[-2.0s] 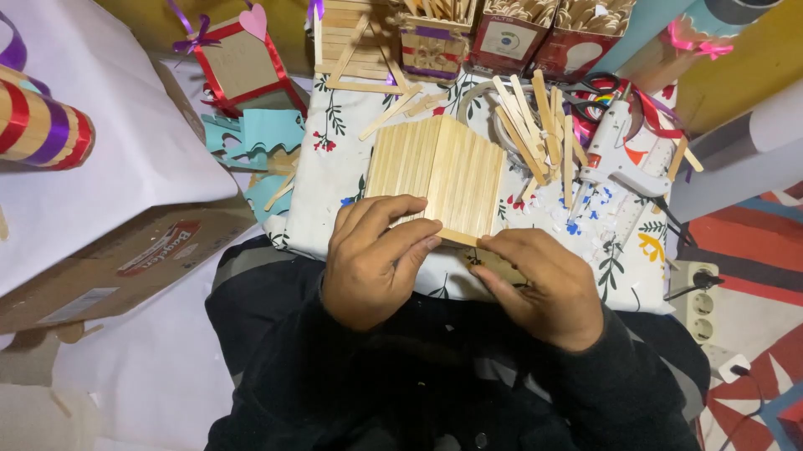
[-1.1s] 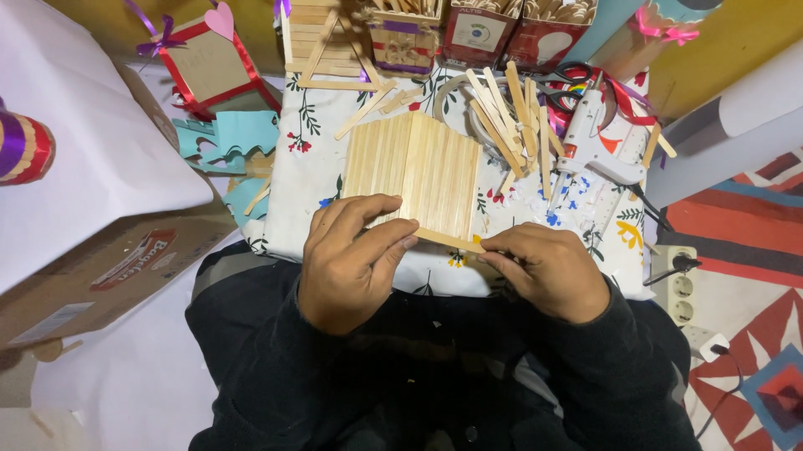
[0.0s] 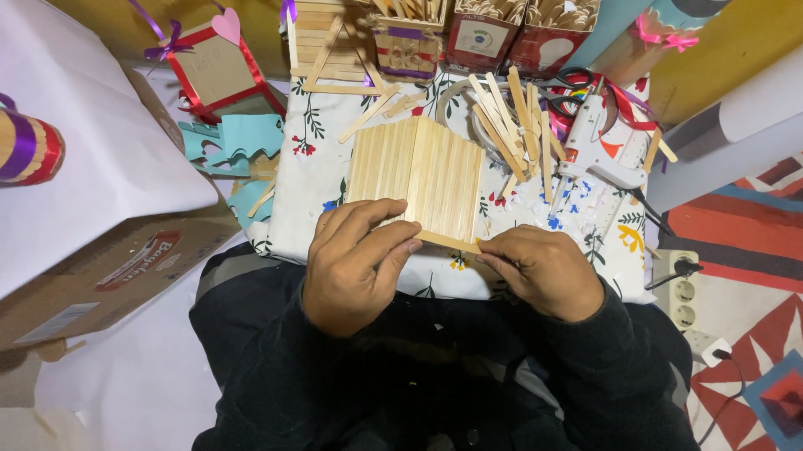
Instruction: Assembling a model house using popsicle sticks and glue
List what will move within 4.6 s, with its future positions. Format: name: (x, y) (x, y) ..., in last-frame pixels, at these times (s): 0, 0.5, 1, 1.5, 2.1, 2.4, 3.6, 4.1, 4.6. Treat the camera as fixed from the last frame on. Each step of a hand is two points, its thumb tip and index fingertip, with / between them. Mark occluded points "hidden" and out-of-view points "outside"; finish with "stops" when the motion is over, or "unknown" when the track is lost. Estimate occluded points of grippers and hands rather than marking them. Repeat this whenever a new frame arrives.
short popsicle stick piece: (449, 242) (447, 242) (449, 242) (442, 239) (434, 237) (434, 236) (447, 241) stops
left hand: (416, 238)/(419, 231) (429, 246)/(419, 227) (418, 233)/(415, 229) (411, 238)/(405, 219) (404, 234)/(405, 225) stops
right hand: (483, 255)/(479, 250) (483, 254)/(480, 249) (483, 258)/(480, 244) (448, 253)/(446, 244) (428, 238)/(421, 236) (430, 238)/(421, 238) (486, 252)/(481, 245) (485, 255)/(477, 252) (485, 257)/(478, 251)

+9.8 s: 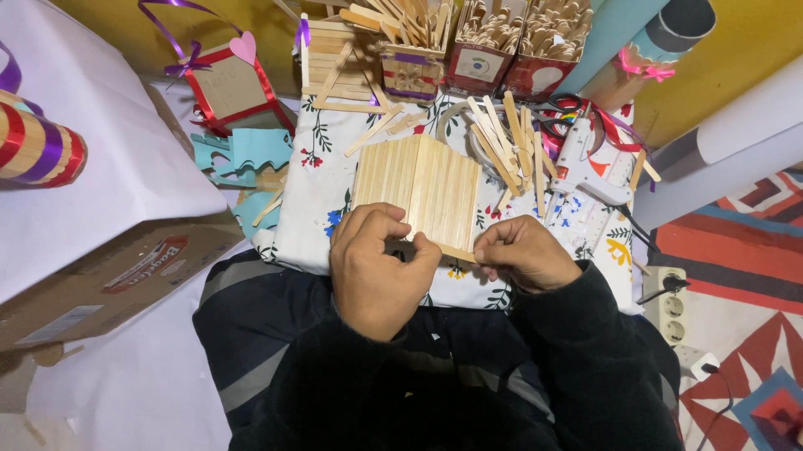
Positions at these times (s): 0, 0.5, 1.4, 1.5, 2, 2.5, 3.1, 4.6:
popsicle-stick model house: (417, 194) (414, 194) (423, 181) (424, 184) (423, 184) (424, 183) (425, 183) (431, 188)
short popsicle stick piece: (449, 251) (445, 249) (458, 223) hidden hidden hidden hidden (480, 230)
left hand: (412, 238)/(410, 236) (397, 256)/(394, 227) (444, 230)/(445, 219) (443, 233)/(444, 222) (444, 231)/(446, 230) (444, 229)/(447, 232) (444, 228)/(448, 233) (436, 238)/(436, 229)
right hand: (470, 255)/(469, 257) (470, 256)/(470, 258) (448, 236)/(453, 216) (453, 237)/(454, 222) (457, 235)/(455, 230) (459, 232)/(454, 229) (460, 233)/(455, 230) (511, 235)/(511, 227)

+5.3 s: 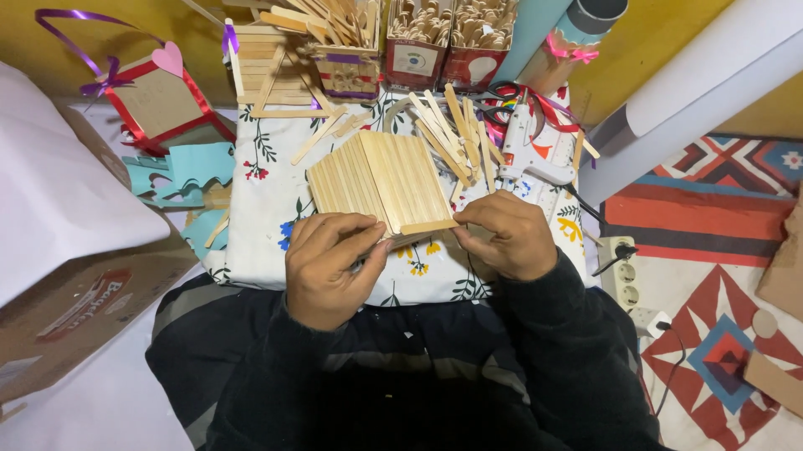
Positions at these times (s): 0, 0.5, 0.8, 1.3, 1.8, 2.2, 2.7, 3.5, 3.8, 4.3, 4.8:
left hand: (383, 238)/(384, 230) (394, 241)/(390, 226) (415, 237)/(418, 239) (418, 230)/(415, 227) (417, 230)/(416, 230) (414, 231)/(415, 232) (412, 235)/(413, 233) (367, 280)/(289, 189) (368, 270)/(281, 171) (363, 263)/(283, 158) (372, 279)/(279, 169)
right hand: (452, 225)/(454, 219) (454, 224)/(455, 223) (453, 225)/(454, 223) (454, 227)/(455, 223) (450, 232)/(459, 224) (453, 232)/(464, 224) (477, 235)/(488, 234) (491, 227)/(497, 225) (491, 229)/(480, 230) (482, 217)/(471, 215) (479, 217)/(471, 216)

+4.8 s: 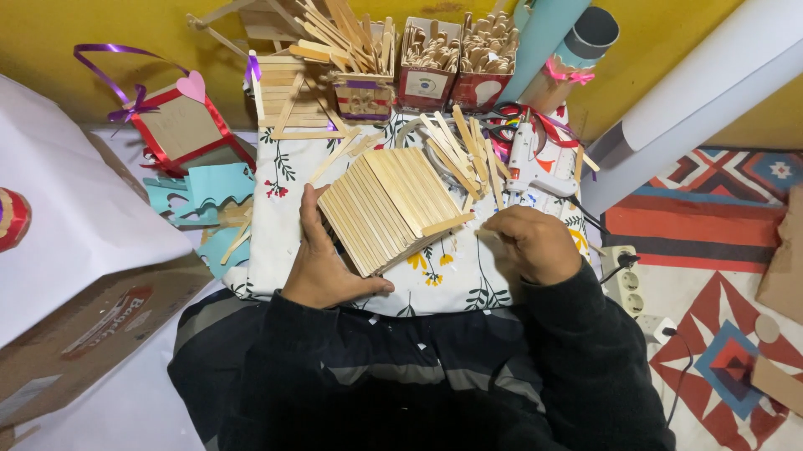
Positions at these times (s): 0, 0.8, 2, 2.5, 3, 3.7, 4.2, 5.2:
popsicle-stick model house: (388, 208) (388, 209) (389, 210) (388, 209) (390, 208) (370, 225) (391, 226) (393, 220)
short popsicle stick piece: (448, 224) (450, 225) (441, 225) (440, 224) (449, 222) (430, 203) (420, 167) (420, 162)
left hand: (391, 288)/(304, 186) (392, 284)/(309, 186) (394, 282)/(344, 184) (395, 282)/(344, 184) (392, 283)/(338, 185) (413, 300)/(297, 242) (399, 286)/(329, 253) (394, 230)/(371, 201)
right hand: (490, 228)/(483, 227) (474, 230)/(471, 231) (438, 227)/(427, 232) (436, 227)/(427, 231) (500, 203)/(496, 186) (428, 268)/(425, 228) (453, 228)/(435, 208) (485, 166)/(492, 166)

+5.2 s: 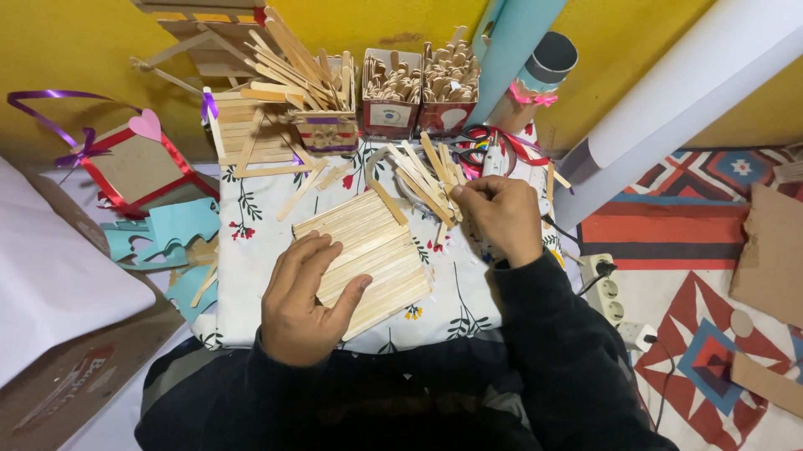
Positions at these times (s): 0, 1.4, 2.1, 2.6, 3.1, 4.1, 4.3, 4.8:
long popsicle stick: (437, 163) (423, 139) (430, 124) (421, 230) (413, 184) (364, 156) (384, 209) (405, 198)
left hand: (365, 276)/(338, 248) (387, 121)/(391, 120) (399, 116)/(396, 120) (378, 217)/(384, 210) (362, 170)/(366, 169) (332, 193)/(312, 197) (341, 209)/(339, 210) (353, 210)/(349, 203)
right hand: (457, 195)/(464, 194) (477, 180)/(471, 173) (431, 166)/(428, 164) (444, 182)/(431, 167) (464, 193)/(452, 181) (494, 124)/(497, 116) (460, 144)/(467, 136) (446, 148)/(452, 146)

